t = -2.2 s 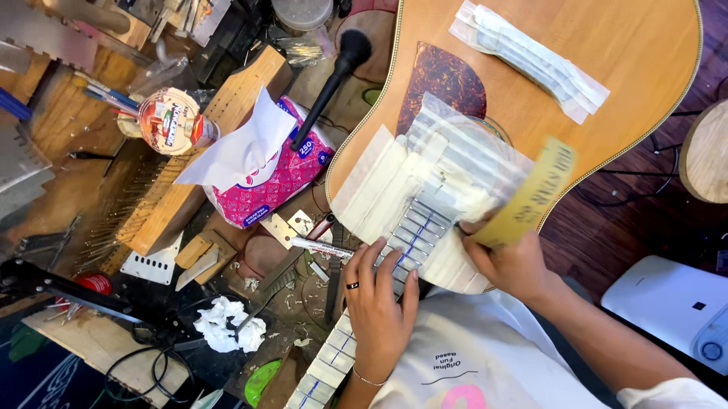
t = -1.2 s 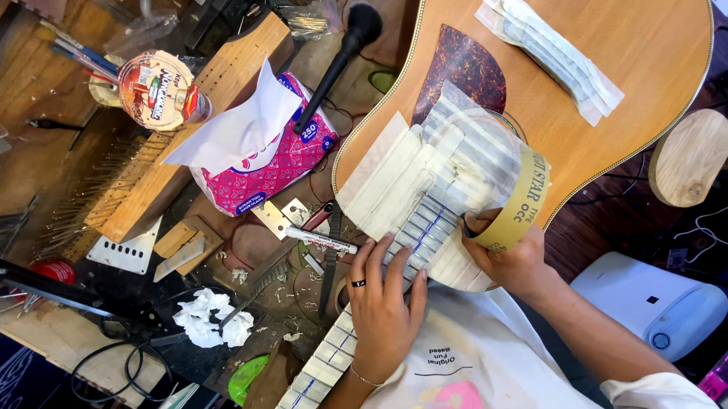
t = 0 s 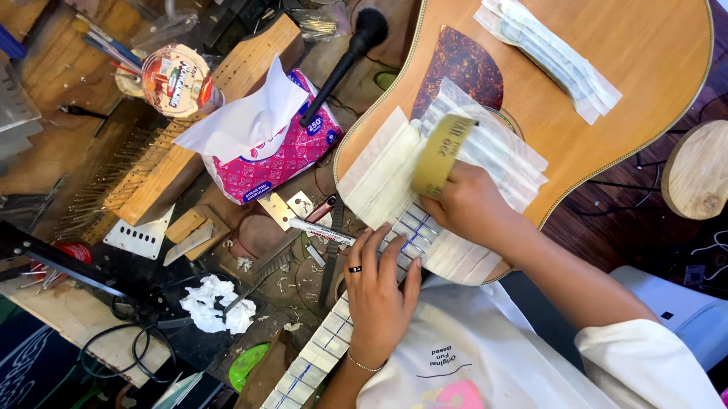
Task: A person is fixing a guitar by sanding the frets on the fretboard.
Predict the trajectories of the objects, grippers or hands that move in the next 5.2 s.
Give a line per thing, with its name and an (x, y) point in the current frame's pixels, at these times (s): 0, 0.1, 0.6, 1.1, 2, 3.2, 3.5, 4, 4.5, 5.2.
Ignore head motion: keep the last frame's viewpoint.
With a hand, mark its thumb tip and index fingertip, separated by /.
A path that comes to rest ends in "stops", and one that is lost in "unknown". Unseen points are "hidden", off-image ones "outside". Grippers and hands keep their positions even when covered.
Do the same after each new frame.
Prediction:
yellow-backed sandpaper strip: (438, 155) (434, 152) (452, 158) (465, 166) (439, 156) (531, 198) (490, 173) (452, 152) (463, 158) (506, 194)
right hand: (422, 190)/(433, 193) (426, 199)/(430, 197) (438, 201)/(443, 205) (442, 212)/(444, 208) (431, 204)/(434, 202) (462, 219)/(466, 209) (426, 192)/(429, 185) (420, 187)/(433, 191) (435, 196)/(439, 189) (461, 215)/(465, 208)

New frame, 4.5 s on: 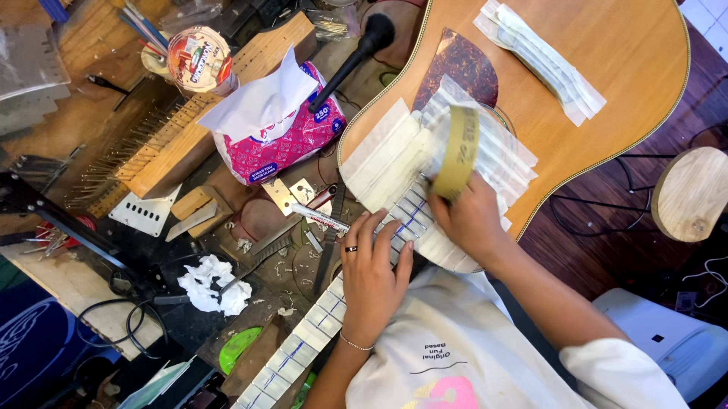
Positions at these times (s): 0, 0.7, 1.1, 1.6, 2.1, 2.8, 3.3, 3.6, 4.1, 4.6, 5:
yellow-backed sandpaper strip: (458, 152) (497, 186) (503, 187) (425, 196) (330, 274) outside (366, 380) (394, 300) (461, 225) (489, 274) (489, 292)
left hand: (408, 244)/(398, 223) (409, 240)/(398, 220) (410, 241)/(399, 221) (366, 251)/(357, 233) (310, 311)/(299, 303) outside outside (360, 363)/(342, 354) (388, 270)/(363, 257) (396, 290)/(375, 270) (410, 298)/(382, 274)
right hand: (431, 186)/(435, 180) (455, 205)/(458, 199) (453, 205)/(458, 198) (369, 239)/(371, 233) (311, 344)/(288, 329) outside outside (383, 369)/(350, 367) (399, 296)/(380, 278) (405, 309)/(391, 282) (401, 297)/(397, 285)

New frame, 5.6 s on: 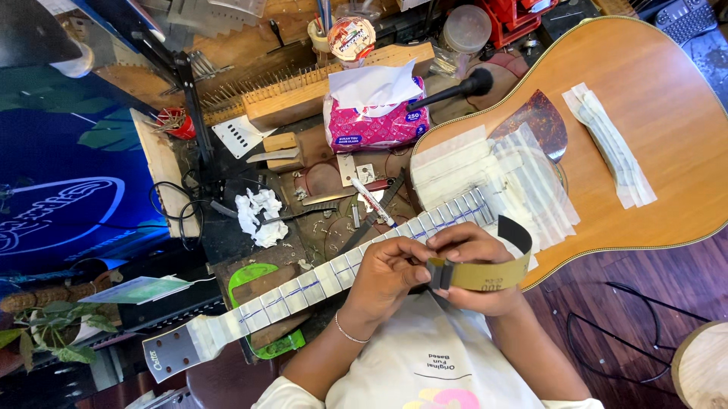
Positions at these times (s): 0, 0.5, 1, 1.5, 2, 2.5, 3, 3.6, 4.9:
yellow-backed sandpaper strip: (494, 275) (499, 274) (511, 307) (510, 308) (514, 300) (514, 277) (521, 274) (490, 271) (549, 304)
left hand: (435, 273)/(430, 258) (428, 277)/(422, 259) (441, 289)/(432, 273) (442, 289)/(435, 272) (443, 272)/(427, 253) (440, 258)/(438, 245) (446, 259)/(433, 230) (443, 265)/(451, 259) (467, 259)/(468, 243)
right hand: (438, 289)/(451, 258) (441, 285)/(460, 257) (438, 287)/(440, 273) (437, 290)/(440, 277) (439, 279)/(441, 259) (450, 255)/(446, 246) (451, 247)/(460, 248) (456, 283)/(452, 247) (471, 241)/(463, 243)

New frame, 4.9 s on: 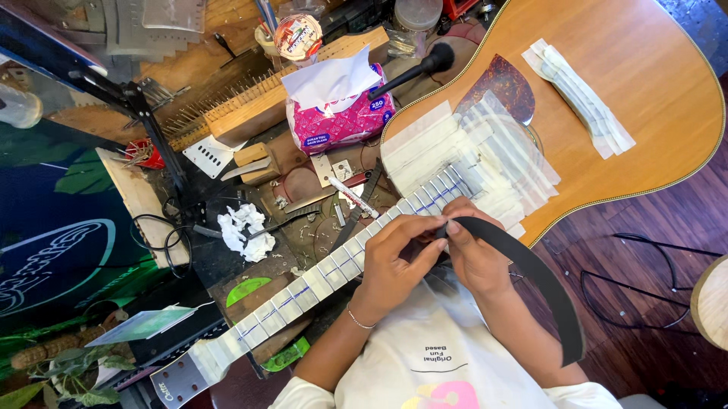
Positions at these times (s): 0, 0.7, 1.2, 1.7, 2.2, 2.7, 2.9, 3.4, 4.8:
yellow-backed sandpaper strip: (535, 269) (545, 255) (553, 252) (540, 257) (530, 290) (493, 259) (472, 227) (470, 228) (464, 214)
left hand: (445, 239)/(443, 222) (449, 239)/(447, 229) (450, 238)/(445, 229) (453, 233)/(449, 226) (454, 239)/(436, 221) (434, 203)/(427, 185) (432, 197)/(427, 181) (428, 194)/(427, 185) (425, 192)/(424, 183)
right hand: (451, 219)/(444, 222) (456, 221)/(446, 221) (457, 220)/(449, 221) (460, 221)/(455, 219) (460, 234)/(460, 228) (463, 203)/(466, 197) (468, 196)/(474, 192) (466, 194)/(471, 189) (455, 188)/(459, 180)

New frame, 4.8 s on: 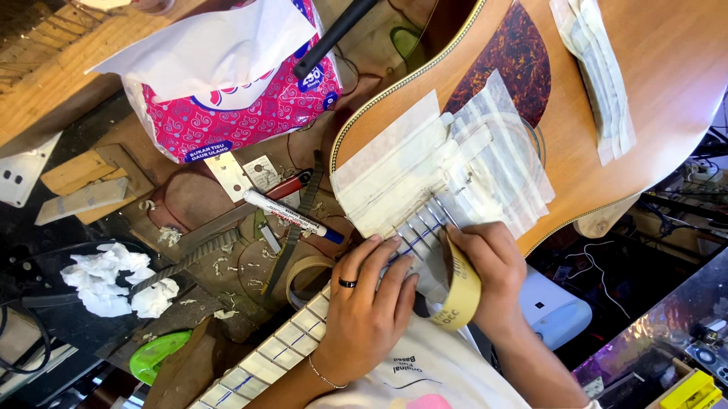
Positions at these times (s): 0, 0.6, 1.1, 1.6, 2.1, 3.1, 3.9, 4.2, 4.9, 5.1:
yellow-backed sandpaper strip: (462, 293) (467, 298) (472, 301) (468, 298) (464, 299) (465, 295) (431, 259) (463, 296) (426, 270) (448, 289)
left hand: (414, 276)/(411, 258) (415, 276)/(412, 260) (421, 278)/(417, 261) (421, 280)/(418, 264) (421, 281)/(418, 265) (425, 279)/(419, 262) (418, 284)/(417, 261) (428, 284)/(423, 267) (439, 298)/(424, 263) (436, 286)/(432, 267)
right hand: (445, 243)/(450, 232) (449, 245)/(456, 239) (455, 249)/(461, 239) (454, 248)/(460, 237) (452, 248)/(459, 236) (454, 247)/(459, 236) (439, 215)/(434, 206) (457, 251)/(461, 239) (438, 226)/(440, 223) (456, 243)/(453, 229)

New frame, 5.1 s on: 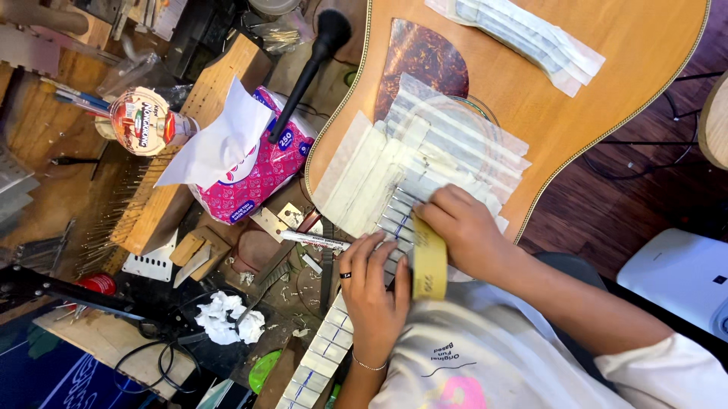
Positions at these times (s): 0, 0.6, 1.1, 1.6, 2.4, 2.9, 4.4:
yellow-backed sandpaper strip: (429, 261) (442, 265) (440, 273) (442, 267) (448, 266) (412, 241) (399, 260)
left hand: (400, 259)/(395, 244) (401, 259)/(396, 245) (403, 260)/(397, 246) (398, 261)/(393, 248) (389, 263)/(384, 250) (384, 265)/(382, 250) (394, 275)/(387, 248)
right hand: (422, 219)/(417, 209) (432, 227)/(431, 217) (430, 226)/(429, 215) (429, 227)/(430, 217) (426, 222)/(428, 217) (391, 203)/(391, 195) (387, 197)/(387, 199)

